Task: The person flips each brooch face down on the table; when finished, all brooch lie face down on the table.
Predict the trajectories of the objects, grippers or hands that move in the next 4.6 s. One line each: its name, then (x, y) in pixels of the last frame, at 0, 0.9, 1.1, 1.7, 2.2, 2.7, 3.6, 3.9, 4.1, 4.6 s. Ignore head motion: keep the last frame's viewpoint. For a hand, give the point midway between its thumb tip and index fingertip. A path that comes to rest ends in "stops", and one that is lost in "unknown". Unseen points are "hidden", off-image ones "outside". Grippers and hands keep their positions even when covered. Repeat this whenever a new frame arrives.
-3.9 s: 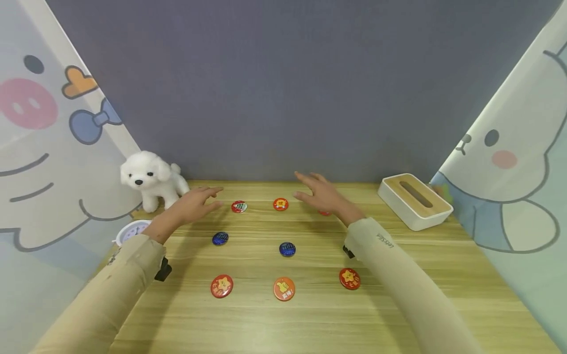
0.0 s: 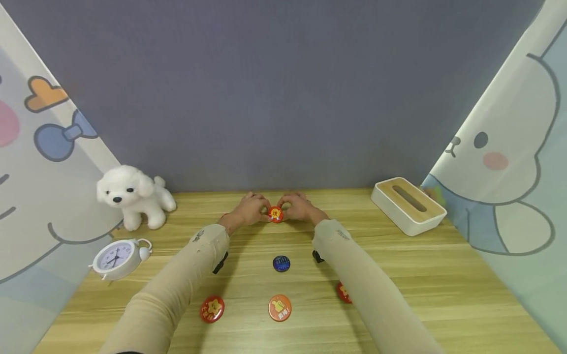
small red brooch with yellow star: (276, 214) (273, 231) (272, 235) (273, 228) (273, 228) (273, 228) hidden hidden hidden hidden
left hand: (269, 219) (269, 226) (268, 228) (268, 223) (267, 212) (225, 205) (220, 220) stops
right hand: (276, 217) (275, 224) (274, 227) (276, 223) (274, 217) (251, 210) (224, 219) stops

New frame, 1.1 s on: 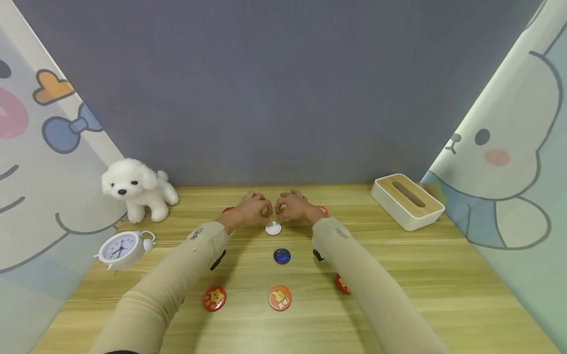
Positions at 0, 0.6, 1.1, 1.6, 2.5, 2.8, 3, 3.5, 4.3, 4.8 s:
left hand: (269, 222) (269, 217) (268, 206) (227, 199) (222, 213) (223, 214) (223, 214) stops
right hand: (275, 220) (277, 217) (275, 211) (252, 204) (226, 212) (225, 213) (225, 213) (226, 216) (231, 213) (231, 214)

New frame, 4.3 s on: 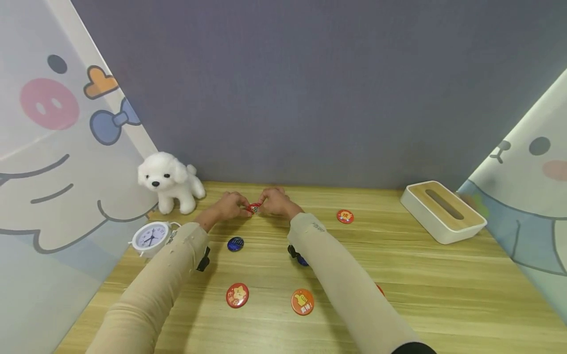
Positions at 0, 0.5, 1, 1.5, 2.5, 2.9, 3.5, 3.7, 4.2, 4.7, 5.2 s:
left hand: (248, 215) (248, 216) (248, 215) (246, 217) (245, 218) (245, 217) (258, 204) (272, 200) (305, 204) (325, 213) (343, 218)
right hand: (256, 211) (256, 212) (255, 213) (257, 217) (256, 218) (254, 218) (290, 198) (309, 195) (336, 203) (350, 214) (350, 217)

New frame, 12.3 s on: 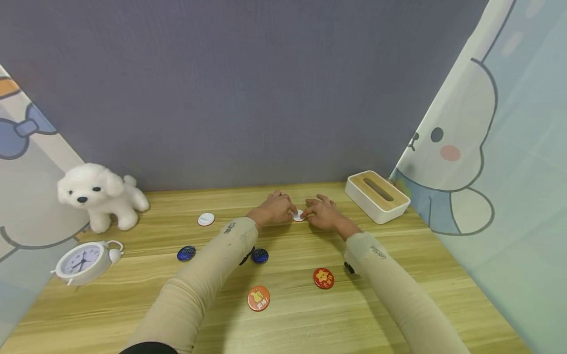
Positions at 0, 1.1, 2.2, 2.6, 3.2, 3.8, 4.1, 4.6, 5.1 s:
left hand: (295, 219) (267, 226) (253, 259) stops
right hand: (305, 221) (292, 227) unknown

